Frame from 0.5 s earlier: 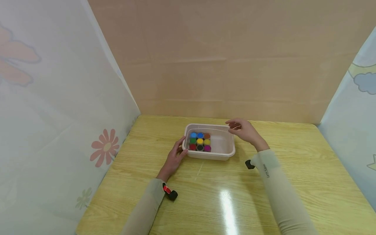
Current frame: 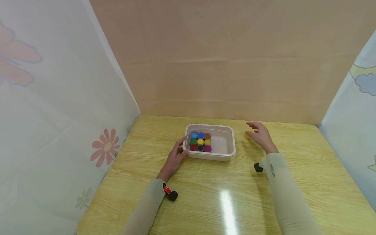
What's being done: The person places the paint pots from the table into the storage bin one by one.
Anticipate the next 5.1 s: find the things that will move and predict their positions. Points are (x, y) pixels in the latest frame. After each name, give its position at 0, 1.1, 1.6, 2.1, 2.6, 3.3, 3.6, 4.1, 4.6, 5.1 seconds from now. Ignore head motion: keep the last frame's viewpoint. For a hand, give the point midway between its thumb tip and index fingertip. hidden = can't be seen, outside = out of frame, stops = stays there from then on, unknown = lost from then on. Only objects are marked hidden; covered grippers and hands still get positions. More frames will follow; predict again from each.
yellow paint pot: hidden (249, 134) (250, 132) (247, 127) (241, 120) (240, 119) (236, 121) (233, 121) (230, 124) (227, 127)
right hand: (250, 128) (251, 134) (252, 133) (248, 127) (244, 119) (240, 118) (238, 119) (235, 121) (233, 123) (230, 126)

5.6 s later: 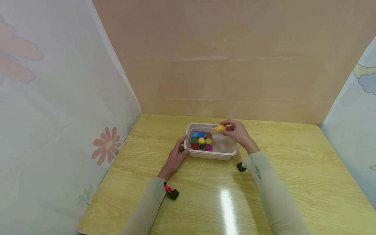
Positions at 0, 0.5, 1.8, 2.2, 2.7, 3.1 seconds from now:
yellow paint pot: (220, 129) (217, 133) (216, 136) stops
right hand: (223, 128) (219, 131) (218, 138) (218, 137) (221, 136) (220, 134)

